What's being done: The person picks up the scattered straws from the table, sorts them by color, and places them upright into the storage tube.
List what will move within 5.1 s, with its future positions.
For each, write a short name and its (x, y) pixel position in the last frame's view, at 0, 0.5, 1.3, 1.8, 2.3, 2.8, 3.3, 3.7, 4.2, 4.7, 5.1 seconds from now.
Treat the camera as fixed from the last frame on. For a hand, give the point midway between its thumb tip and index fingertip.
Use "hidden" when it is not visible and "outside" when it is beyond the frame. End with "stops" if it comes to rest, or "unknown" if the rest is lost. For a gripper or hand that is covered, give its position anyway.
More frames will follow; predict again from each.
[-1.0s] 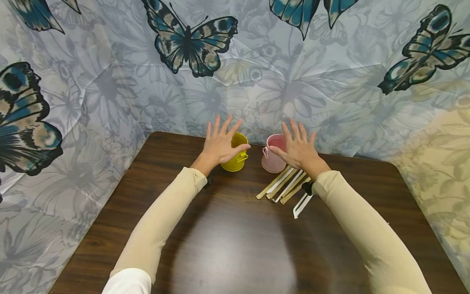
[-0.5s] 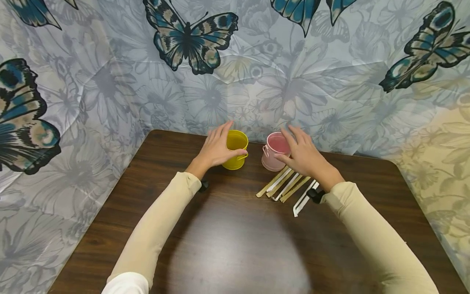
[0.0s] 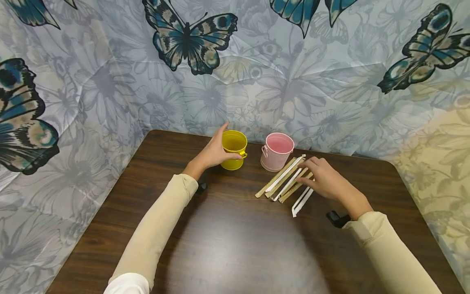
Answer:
white paper-wrapped straw: (309, 193) (309, 193) (312, 196) (311, 194) (298, 181) (277, 159) (259, 134) (233, 124) (224, 128) (224, 133) (222, 143)
right hand: (305, 174) (315, 194) (316, 198) (314, 195) (301, 182) (283, 162) (263, 138) (240, 127) (229, 129) (230, 135) (238, 139)

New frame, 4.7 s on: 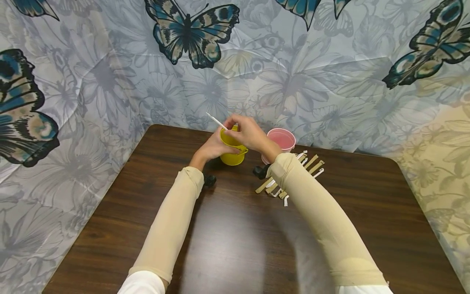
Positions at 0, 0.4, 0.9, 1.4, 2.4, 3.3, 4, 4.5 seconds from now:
white paper-wrapped straw: (225, 128) (223, 139) stops
white paper-wrapped straw with a bent tip: (316, 175) (316, 175) (316, 175) (316, 175) (306, 186) (303, 183) (286, 161) (265, 140)
right hand: (231, 130) (239, 135) (267, 155) (289, 171) (308, 185) (307, 184) (288, 162) (269, 142)

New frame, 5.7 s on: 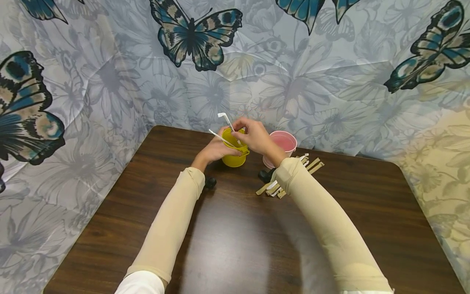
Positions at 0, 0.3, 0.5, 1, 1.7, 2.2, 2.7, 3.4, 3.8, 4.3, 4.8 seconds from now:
white paper-wrapped straw with a bent tip: (234, 131) (231, 133) (231, 135) (225, 139) stops
white paper-wrapped straw with a bent tip: (276, 192) (276, 192) (276, 192) (276, 192) (276, 192) (276, 192) (276, 192) (291, 179) stops
right hand: (238, 131) (237, 134) (238, 135) (248, 144) (275, 168) (293, 177) (296, 179) (297, 182) stops

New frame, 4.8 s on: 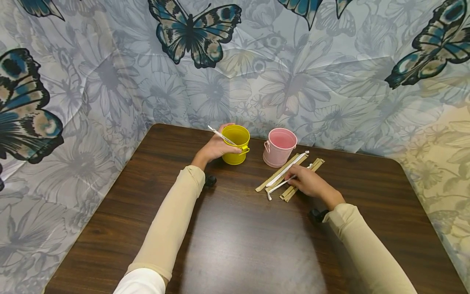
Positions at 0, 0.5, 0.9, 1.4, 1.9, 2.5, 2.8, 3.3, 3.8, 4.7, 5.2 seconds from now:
white paper-wrapped straw with a bent tip: (290, 179) (286, 171) (282, 165) (266, 146) (252, 126) (234, 114) (229, 124) (224, 136) stops
right hand: (294, 181) (290, 171) (284, 165) (271, 150) (256, 128) (238, 115) (233, 125) (236, 129) (253, 145) (285, 174) (284, 179)

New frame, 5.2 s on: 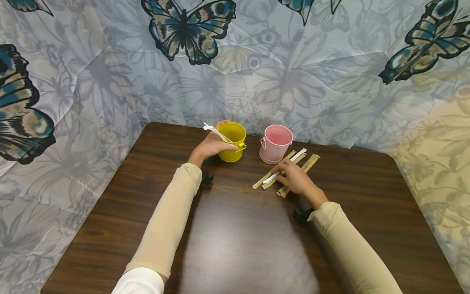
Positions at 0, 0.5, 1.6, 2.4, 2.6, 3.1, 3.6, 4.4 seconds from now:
white paper-wrapped straw: (285, 167) (287, 170) (288, 169) (257, 140) (248, 125) (235, 117) (227, 128) (222, 134)
right hand: (281, 175) (283, 179) (279, 169) (254, 133) (250, 120) (236, 111) (229, 124) (244, 135)

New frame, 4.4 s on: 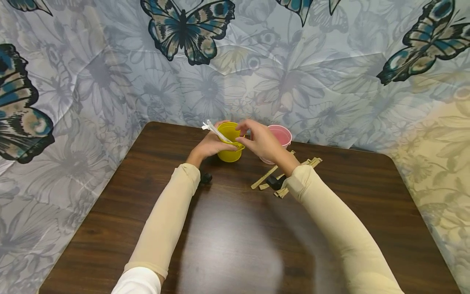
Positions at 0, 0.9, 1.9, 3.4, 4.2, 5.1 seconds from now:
brown paper-wrapped straw: (281, 189) (281, 189) (281, 189) (315, 186) (328, 173) (303, 116)
left hand: (239, 134) (225, 145) (281, 146) (285, 136) stops
right hand: (243, 135) (281, 171) (298, 186) (296, 189) (302, 172) (291, 116)

